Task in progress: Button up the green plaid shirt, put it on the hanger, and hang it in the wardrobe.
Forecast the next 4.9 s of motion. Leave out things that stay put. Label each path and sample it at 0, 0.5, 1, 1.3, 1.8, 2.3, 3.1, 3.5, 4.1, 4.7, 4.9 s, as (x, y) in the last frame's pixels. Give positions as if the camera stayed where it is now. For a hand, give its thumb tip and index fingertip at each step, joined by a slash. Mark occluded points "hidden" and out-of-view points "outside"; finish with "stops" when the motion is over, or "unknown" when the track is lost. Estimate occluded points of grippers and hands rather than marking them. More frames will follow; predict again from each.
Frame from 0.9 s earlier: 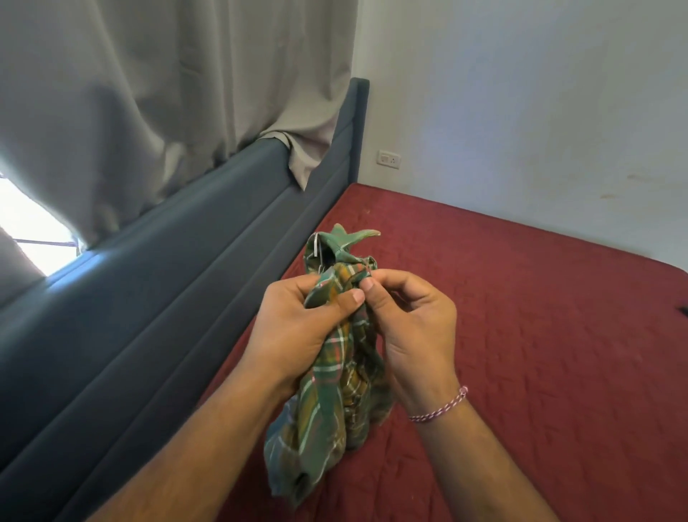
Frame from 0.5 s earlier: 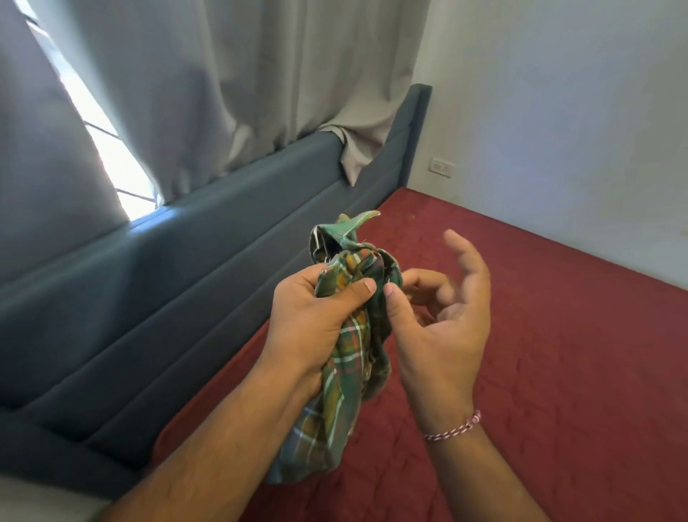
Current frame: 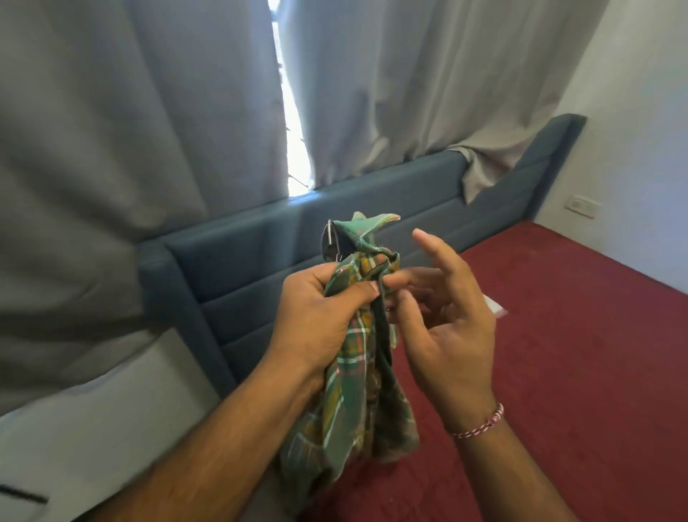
green plaid shirt on a hanger: (353, 371) outside hidden hidden hidden hidden hidden hidden hidden hidden hidden
left hand: (374, 286)/(381, 279) outside unknown
right hand: (401, 293)/(424, 234) outside unknown

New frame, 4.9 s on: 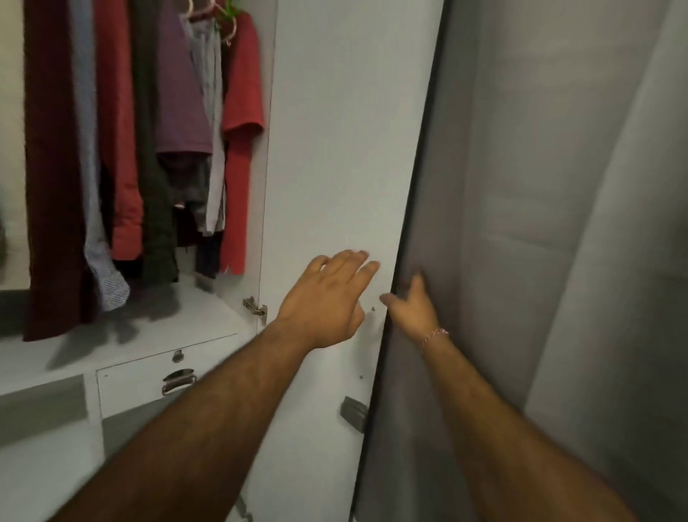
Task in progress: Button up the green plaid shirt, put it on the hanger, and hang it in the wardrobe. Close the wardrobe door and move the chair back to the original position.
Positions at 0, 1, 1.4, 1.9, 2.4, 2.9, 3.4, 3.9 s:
right wardrobe door: (339, 226) (111, 233) (127, 229) (20, 353) stops
left hand: (355, 305)/(369, 263) (74, 284)/(72, 230) (50, 276)/(59, 225) unknown
right hand: (380, 296)/(414, 270) (127, 292)/(110, 246) (105, 286)/(105, 240) outside unknown

